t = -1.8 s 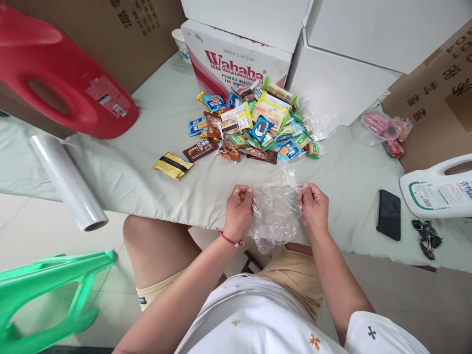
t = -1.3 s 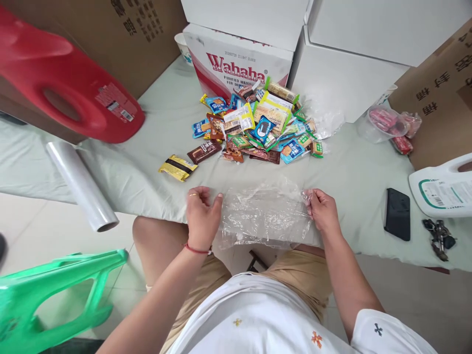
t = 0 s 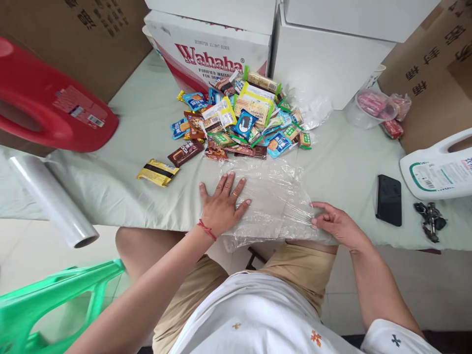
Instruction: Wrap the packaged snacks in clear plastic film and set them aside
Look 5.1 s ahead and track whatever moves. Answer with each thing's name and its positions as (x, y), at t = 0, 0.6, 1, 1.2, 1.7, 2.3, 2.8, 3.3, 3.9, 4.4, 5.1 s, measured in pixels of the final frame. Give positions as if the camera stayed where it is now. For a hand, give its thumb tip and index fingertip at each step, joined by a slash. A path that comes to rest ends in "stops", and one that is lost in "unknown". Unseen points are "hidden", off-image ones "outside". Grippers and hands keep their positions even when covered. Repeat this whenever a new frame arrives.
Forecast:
clear plastic film sheet: (267, 204) (263, 209) (256, 210) (257, 205) (258, 207) (259, 207) (260, 208) (260, 208) stops
dark brown snack bar: (250, 151) (250, 151) (250, 151) (250, 151) (242, 151) (249, 152) (250, 154) (272, 147) (257, 193) (255, 192) (253, 193)
reddish-brown wafer bar: hidden hidden hidden hidden hidden hidden hidden (271, 144) (255, 202) (255, 200) (251, 203)
left hand: (249, 199)/(246, 179) (246, 212)/(245, 191) (241, 198)/(243, 181) (235, 191)/(236, 174) (235, 192)/(236, 173) unknown
right hand: (311, 220)/(308, 205) (276, 181)/(274, 168) (271, 191)/(268, 173) (279, 201)/(275, 184) (242, 155)/(242, 147) (255, 156)/(255, 143) (255, 157)/(259, 148) (273, 157)/(274, 147) (259, 207)/(255, 191) (261, 206)/(258, 190) (257, 206)/(252, 191)

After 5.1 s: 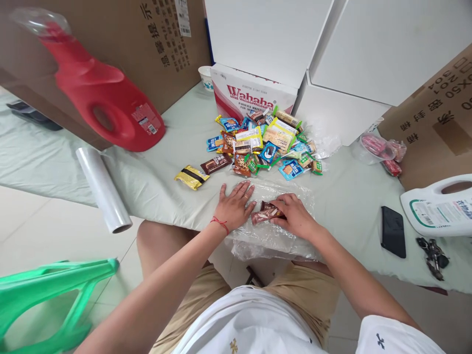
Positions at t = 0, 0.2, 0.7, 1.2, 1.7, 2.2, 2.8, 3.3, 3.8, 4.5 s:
dark brown snack bar: (269, 206) (270, 213) (273, 215) (275, 216) (275, 216) (275, 216) (275, 216) (275, 216) (265, 214) (265, 214)
reddish-brown wafer bar: (267, 214) (269, 207) (274, 208) (276, 208) (276, 208) (276, 208) (276, 208) (276, 208) (270, 208) (269, 206)
red snack bar: hidden hidden hidden hidden hidden hidden (243, 130) (277, 194) (270, 200) (268, 203)
yellow snack packet with red logo: (249, 140) (249, 140) (249, 140) (247, 138) (247, 150) stops
right hand: (273, 218)/(269, 203) (277, 211)/(273, 205) (279, 211)/(276, 202) (251, 152)/(248, 141) (253, 156)/(249, 149) (240, 132)/(246, 134) (247, 123)/(250, 122) (289, 186)/(288, 189) (271, 214)/(269, 194) (269, 212)/(271, 206)

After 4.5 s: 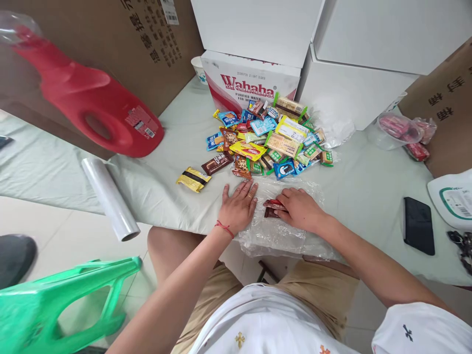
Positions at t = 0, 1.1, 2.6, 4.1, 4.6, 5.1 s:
clear plastic film sheet: (282, 222) (284, 218) (296, 219) (299, 225) (292, 222) (285, 223)
dark brown snack bar: (272, 213) (281, 208) stops
reddish-brown wafer bar: (275, 206) (284, 197) (284, 197) (284, 197) (284, 197) (279, 196)
red snack bar: (274, 202) (281, 220) stops
left hand: (255, 199)/(259, 185) (247, 195)/(249, 182) (265, 206)/(262, 212) (272, 227)/(281, 228) (260, 204)/(262, 196) (258, 207)/(261, 192)
right hand: (276, 212)/(277, 205) (291, 184)/(289, 178) (293, 248)/(285, 247) unknown

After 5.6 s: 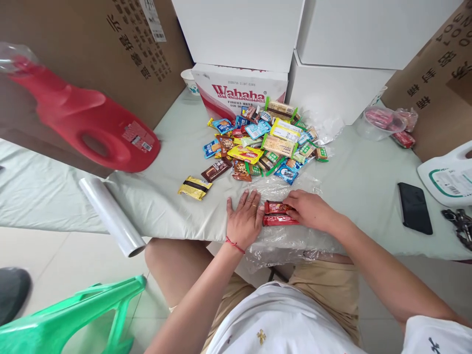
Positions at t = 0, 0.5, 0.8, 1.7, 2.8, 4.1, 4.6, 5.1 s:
dark brown snack bar: (276, 213) (279, 213) (280, 215) hidden hidden (277, 203) (280, 205) (283, 204)
red snack bar: (280, 220) (281, 219) (284, 223) (278, 213) (280, 210) (281, 211) (283, 214) (289, 211)
right hand: (289, 210)/(283, 206) (291, 224)/(286, 216) (295, 227)/(290, 219) (287, 209)/(284, 205) (285, 217)/(280, 205) (281, 191)/(280, 196) (291, 227)/(278, 225) (300, 244)/(287, 239)

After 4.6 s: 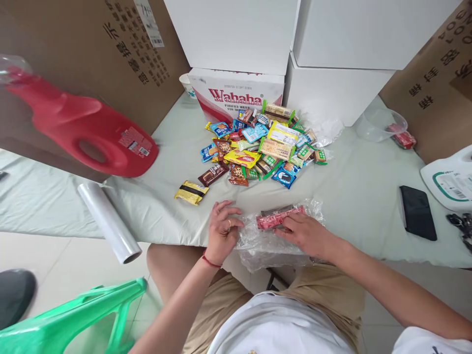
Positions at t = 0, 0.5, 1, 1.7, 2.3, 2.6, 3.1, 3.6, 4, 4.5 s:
clear plastic film sheet: (279, 230) (285, 230) (286, 234) (276, 228) (282, 219) (271, 220) (272, 221) (271, 223) (281, 222) (284, 217)
red snack bar: (280, 219) (285, 217) (287, 221) (279, 219) (280, 221) (272, 220) (268, 223) (267, 224) (272, 224) (276, 223)
left hand: (231, 223)/(241, 226) (272, 236)/(280, 234) (266, 234)/(283, 226) (259, 254)/(272, 247) (245, 211)/(242, 209) (229, 218)/(227, 216) (241, 222)/(236, 229) (250, 227)/(240, 228) (270, 220)/(262, 223) (270, 233)/(270, 217)
right hand: (287, 234)/(274, 231) (297, 251)/(283, 245) (309, 255)/(296, 251) (297, 211)/(293, 214) (324, 205)/(316, 201) (293, 216)/(283, 212) (274, 224)/(267, 219) (274, 225)/(267, 218) (273, 226)/(268, 219) (284, 226)/(275, 223)

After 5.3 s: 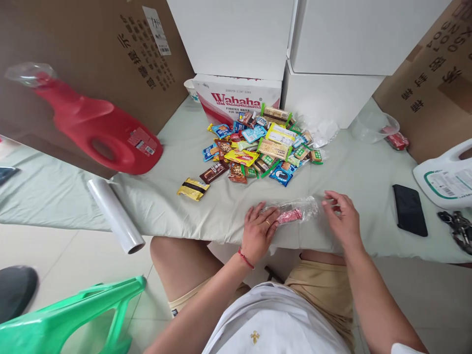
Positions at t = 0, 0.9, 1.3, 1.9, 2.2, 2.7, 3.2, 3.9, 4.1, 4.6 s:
clear plastic film sheet: (291, 212) (289, 213) (278, 209) (287, 211) (285, 211) (278, 214) (279, 216) (273, 218) (267, 212) (260, 241)
red snack bar: (288, 215) (289, 215) (289, 213) (288, 210) (286, 211) (278, 215) (279, 217) (273, 219) (267, 213) (260, 241)
left hand: (276, 223)/(282, 213) (276, 223)/(284, 213) (277, 221)/(282, 211) (274, 218)/(284, 209) (282, 215)/(284, 205) (276, 221)/(278, 205) (279, 222)/(279, 207) (270, 224)/(277, 200) (259, 221)/(257, 191) (265, 222)/(265, 215)
right hand: (319, 203)/(318, 196) (301, 198)/(303, 205) (280, 210)/(275, 211) (276, 235)/(273, 214) (279, 249)/(270, 232) (283, 218)/(274, 202) (283, 223)/(276, 208) (275, 222)/(268, 208) (274, 218)/(269, 207) (261, 231)/(258, 247)

